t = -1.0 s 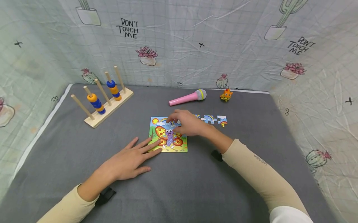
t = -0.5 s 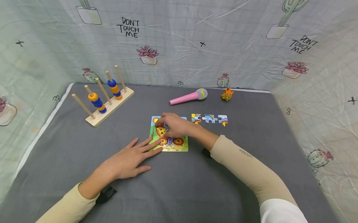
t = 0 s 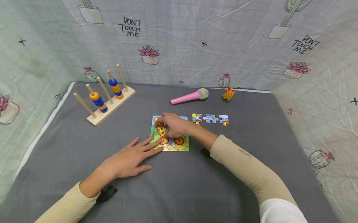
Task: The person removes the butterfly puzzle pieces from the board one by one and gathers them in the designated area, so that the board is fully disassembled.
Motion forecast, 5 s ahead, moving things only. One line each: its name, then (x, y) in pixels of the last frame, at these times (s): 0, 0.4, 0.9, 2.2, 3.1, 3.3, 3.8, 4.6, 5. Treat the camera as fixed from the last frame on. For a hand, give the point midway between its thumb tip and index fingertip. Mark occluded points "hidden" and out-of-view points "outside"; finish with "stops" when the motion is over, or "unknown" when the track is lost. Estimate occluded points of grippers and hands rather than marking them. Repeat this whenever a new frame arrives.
puzzle piece with yellow wing and green plant: (161, 131) (160, 131) (160, 131) (162, 130) (180, 129) (184, 130) (194, 130) (199, 131) (200, 131)
right hand: (158, 132) (159, 131) (158, 131) (159, 133) (177, 131) (181, 131) (191, 131) (198, 132) (198, 132)

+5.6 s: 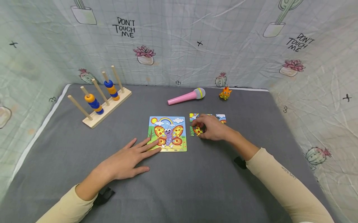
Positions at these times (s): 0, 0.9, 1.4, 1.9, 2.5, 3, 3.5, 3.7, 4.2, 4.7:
right hand: (195, 132) (184, 130) (169, 133) (167, 131) (166, 132) (166, 133) (165, 133) (165, 133) (165, 133) (171, 132)

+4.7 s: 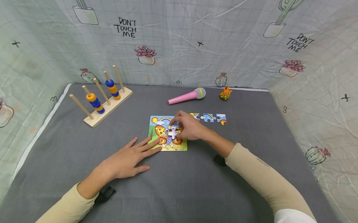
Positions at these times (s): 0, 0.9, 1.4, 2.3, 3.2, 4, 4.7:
puzzle piece with purple butterfly face: (173, 132) (192, 129) (201, 129) (210, 130) (211, 130) (210, 131) (211, 127)
right hand: (171, 132) (189, 129) (199, 128) (208, 130) (208, 131) (209, 131) (204, 128)

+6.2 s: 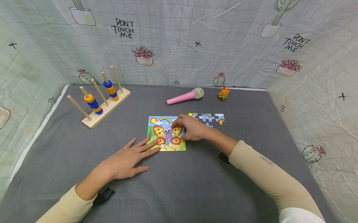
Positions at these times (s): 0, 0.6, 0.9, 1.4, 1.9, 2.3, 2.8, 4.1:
puzzle piece with yellow wing and purple tab: (177, 131) (177, 131) (177, 131) (177, 132) (178, 130) (180, 130) (191, 130) (222, 130)
right hand: (175, 133) (175, 133) (175, 133) (175, 134) (177, 133) (180, 133) (191, 132) (223, 131)

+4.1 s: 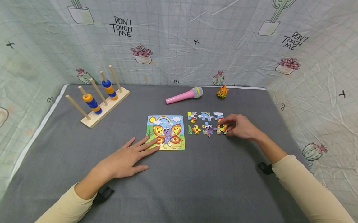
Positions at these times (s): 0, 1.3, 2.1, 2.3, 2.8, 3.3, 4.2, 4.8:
right hand: (222, 129) (222, 129) (213, 127) (205, 127) (182, 130) (163, 137) (154, 141) (155, 141)

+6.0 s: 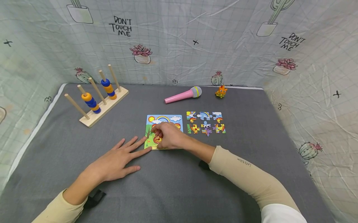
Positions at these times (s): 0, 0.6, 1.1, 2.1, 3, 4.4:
green corner puzzle piece with orange wing: (157, 140) (158, 139) (167, 139) (194, 141) stops
right hand: (154, 140) (157, 139) (167, 138) (192, 141) (194, 143) (186, 138)

